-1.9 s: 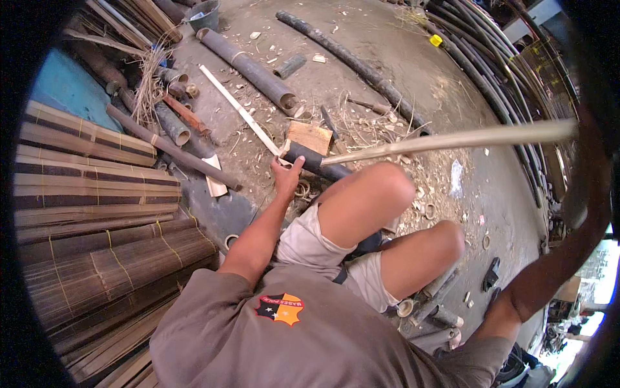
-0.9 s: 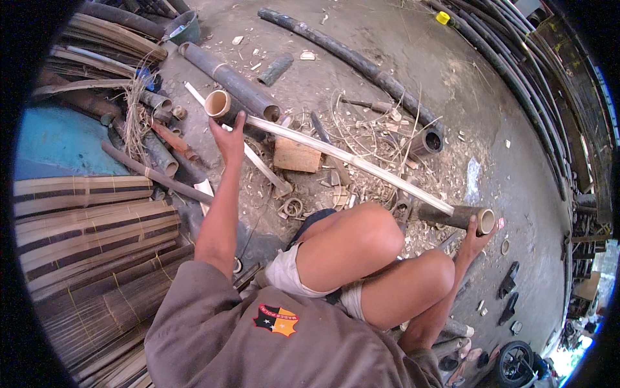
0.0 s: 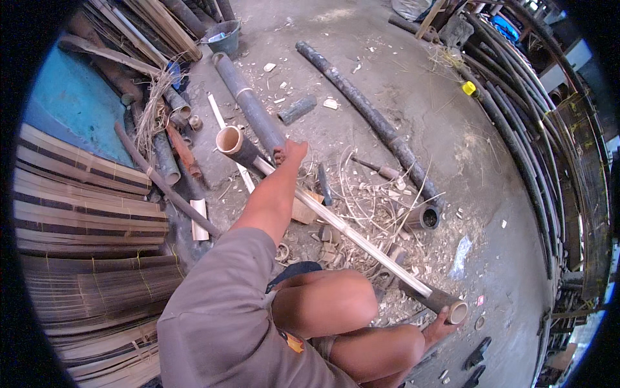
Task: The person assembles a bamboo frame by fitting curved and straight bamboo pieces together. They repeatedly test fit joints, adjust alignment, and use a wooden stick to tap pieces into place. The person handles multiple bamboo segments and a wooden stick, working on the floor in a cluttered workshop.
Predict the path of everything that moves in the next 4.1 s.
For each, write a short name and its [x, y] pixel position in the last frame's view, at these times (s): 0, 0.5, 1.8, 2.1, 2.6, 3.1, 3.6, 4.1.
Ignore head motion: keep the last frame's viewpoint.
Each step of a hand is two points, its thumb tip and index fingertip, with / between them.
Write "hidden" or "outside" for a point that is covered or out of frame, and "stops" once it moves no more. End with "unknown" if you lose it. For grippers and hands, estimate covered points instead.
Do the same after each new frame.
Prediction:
short brown bamboo leg: [434, 300] [432, 291] [426, 289] [427, 285] [427, 284] [435, 277] [434, 278] [430, 283]
long gray bamboo tube with end holes: [249, 102] [269, 103] [405, 239] [401, 217] [398, 206] [416, 208] [405, 217] [419, 234]
left hand: [305, 143]/[289, 144] [345, 126]/[335, 127] [451, 236]/[448, 233] [340, 149]/[336, 153] [327, 140]/[345, 146] [327, 129]/[335, 126] [328, 147]/[330, 143] [327, 149]/[329, 143]
right hand: [446, 308]/[466, 310] [447, 298]/[466, 298] [468, 291]/[478, 279] [467, 286]/[475, 274] [479, 286]/[472, 275] [496, 279]/[485, 267] [499, 274]/[484, 261] [490, 295]/[482, 287]

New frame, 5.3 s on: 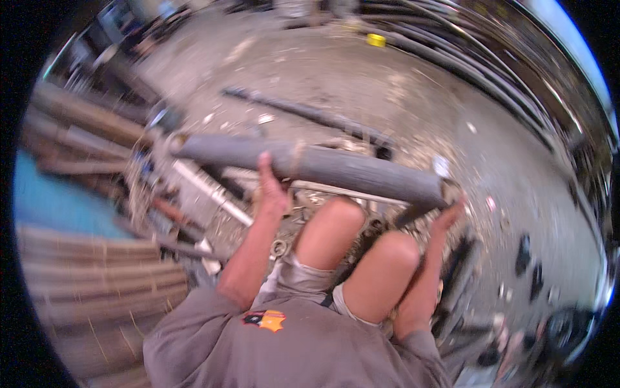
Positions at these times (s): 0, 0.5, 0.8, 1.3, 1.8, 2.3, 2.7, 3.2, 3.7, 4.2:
short black bamboo leg: [223, 180] [223, 180] [224, 181] [227, 180] [224, 181] [228, 173] [230, 180] [225, 178] [229, 191] [234, 186]
short brown bamboo leg: [415, 211] [415, 213] [423, 213] [429, 207] [406, 210] [391, 201] stops
pale bamboo cross slat: [329, 190] [329, 190] [331, 183] [336, 179] [326, 180] [332, 182] [309, 187] hidden hidden hidden
long gray bamboo tube with end holes: [320, 165] [294, 168] [306, 155] [312, 154] [294, 156] [302, 154] [288, 154] [302, 164] [286, 164] [285, 161]
left hand: [263, 155]/[272, 153] [165, 163]/[165, 169] [184, 143]/[191, 143] [187, 144]/[195, 145] [185, 145]/[192, 146] [192, 142]/[199, 132] [183, 147]/[191, 136] [184, 151]/[191, 140] [181, 162]/[186, 151] [185, 157]/[191, 145]
right hand: [460, 199]/[459, 190] [474, 193]/[465, 182] [486, 188]/[476, 178] [485, 181]/[473, 170] [456, 188]/[449, 175] [285, 169]/[290, 164] [241, 148]/[242, 143] [260, 141]/[257, 140] [228, 164]/[232, 155] [245, 150]/[237, 151]

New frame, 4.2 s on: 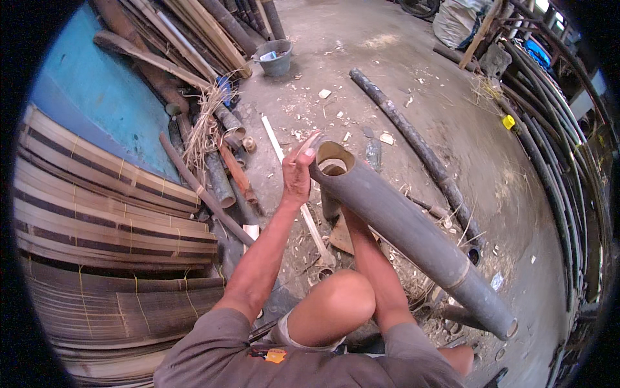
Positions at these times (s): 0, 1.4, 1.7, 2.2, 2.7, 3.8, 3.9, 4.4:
short black bamboo leg: [330, 202] [331, 202] [335, 200] [346, 192] [344, 193] [343, 204] [342, 195] [346, 195]
short brown bamboo leg: [463, 316] [463, 316] [444, 318] [448, 317] [448, 318] [442, 324] [444, 318] [476, 324]
pale bamboo cross slat: hidden [393, 239] [406, 247] [409, 245] [411, 248] [410, 247] [410, 238] [415, 240]
long gray bamboo tube with end holes: [421, 240] [421, 234] [423, 226] [426, 219] [426, 221] [426, 229] [427, 221] [451, 238]
left hand: [308, 149]/[317, 133] [318, 151]/[324, 135] [334, 137]/[343, 125] [343, 135]/[354, 122] [344, 134]/[354, 122] [349, 136]/[361, 142] [348, 132]/[361, 144] [337, 137]/[343, 131]
right hand: [367, 173]/[356, 167] [375, 234]/[383, 223] [406, 231]/[431, 185] [415, 227]/[438, 184] [415, 225]/[437, 185] [411, 176]/[427, 161] [403, 174]/[422, 156] [402, 184]/[425, 168]

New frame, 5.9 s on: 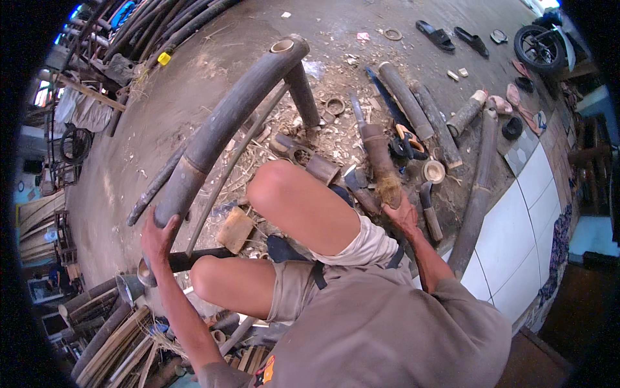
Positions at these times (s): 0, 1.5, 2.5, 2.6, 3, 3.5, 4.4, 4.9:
short black bamboo leg: [189, 260] [193, 277] [164, 258] [163, 261] [166, 264] [190, 261] [191, 267] [193, 267]
short brown bamboo leg: [302, 94] [278, 100] [245, 129] [244, 126] [251, 129] [282, 99] [265, 87] [252, 78]
pale bamboo cross slat: [232, 162] [215, 187] [202, 186] [201, 183] [206, 188] [219, 165] [212, 196] [206, 215]
long gray bamboo tube with end holes: [208, 144] [191, 174] [162, 171] [162, 168] [171, 171] [199, 149] [197, 175] [194, 192]
frayed brown bamboo mallet stick: [381, 165] [296, 129] [265, 234] [262, 258] [252, 260] [286, 199] [165, 133] [138, 204]
left hand: [173, 219]/[152, 206] [183, 240]/[154, 224] [176, 190]/[154, 175] [175, 190]/[152, 173] [181, 192]/[156, 176] [181, 218]/[156, 191] [146, 236]/[145, 236] [136, 271]/[150, 261]
right hand: [384, 206]/[401, 189] [356, 167]/[360, 142] [276, 235]/[281, 238] [273, 256]/[279, 257] [261, 258]/[265, 263] [306, 213]/[305, 212] [201, 180]/[197, 118] [175, 231]/[152, 183]

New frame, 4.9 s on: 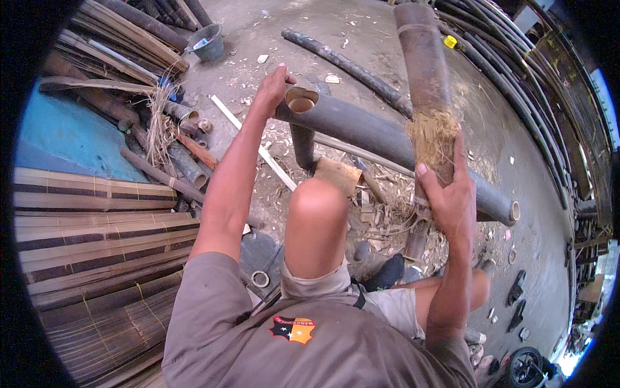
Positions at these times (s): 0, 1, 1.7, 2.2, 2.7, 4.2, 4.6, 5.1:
short black bamboo leg: [303, 144] [333, 132] [340, 124] [314, 142] [314, 142] [308, 152] [304, 146] [310, 146]
short brown bamboo leg: [512, 210] [490, 223] [496, 226] [482, 211] [477, 207] [473, 213] [473, 211] [506, 209]
pale bamboo cross slat: [373, 157] [435, 164] [445, 166] [384, 152] [360, 143] hidden hidden hidden
long gray bamboo tube with end holes: [397, 144] [452, 139] [464, 142] [425, 141] [423, 146] [418, 159] [412, 156] [417, 161]
frayed brown bamboo mallet stick: [431, 112] [374, 248] [369, 223] [423, 125] [379, 116] [363, 129] [375, 126] [477, 176]
left hand: [280, 65]/[292, 83] [344, 47]/[345, 55] [351, 38]/[354, 42] [298, 79]/[308, 80] [302, 85]/[310, 85] [290, 101]/[299, 98] [275, 99]/[286, 96] [282, 99]/[292, 94]
right hand: [416, 169]/[451, 132] [380, 281]/[392, 257] [377, 250]/[374, 233] [409, 191]/[453, 145] [382, 160]/[408, 125] [371, 166]/[390, 123] [373, 176]/[398, 139] [468, 205]/[493, 187]

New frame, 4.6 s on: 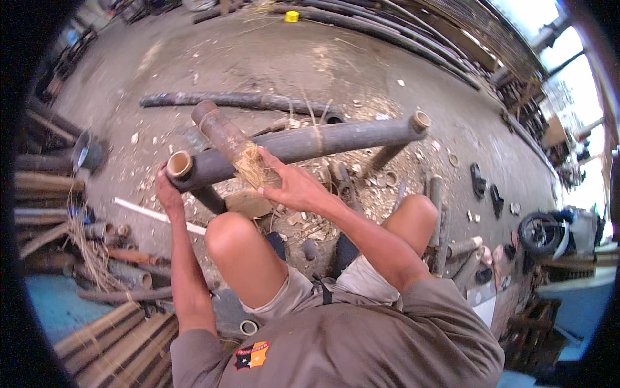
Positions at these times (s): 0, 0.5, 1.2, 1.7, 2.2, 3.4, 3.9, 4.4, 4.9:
short black bamboo leg: [205, 196] [210, 193] [209, 198] [207, 200] [207, 201] [206, 190] [175, 191] [175, 188] [149, 219]
short brown bamboo leg: [386, 155] [418, 133] [393, 156] [374, 162] [377, 161] [396, 140] [432, 148] [428, 150] [425, 132]
long gray bamboo tube with end holes: [300, 145] [308, 145] [294, 150] [294, 151] [299, 151] [299, 135] [311, 167] [308, 164] [277, 168]
frayed brown bamboo mallet stick: [237, 148] [366, 125] [278, 106] [242, 157] [240, 149] [366, 162] [435, 220] [431, 203] hidden
left hand: [159, 171]/[167, 162] [164, 169]/[171, 158] [167, 172]/[174, 162] [171, 175]/[176, 165] [169, 178]/[173, 168] [175, 146]/[174, 156] [170, 197]/[163, 185] [171, 196]/[162, 180] [198, 218]/[229, 206]
right hand: [263, 190]/[268, 143] [372, 156]/[388, 124] [288, 167]/[297, 115] [270, 192]/[268, 147] [265, 190]/[267, 141] [377, 214]/[396, 173] [425, 233]/[446, 230] [402, 176]/[415, 171] [401, 151]/[414, 136]

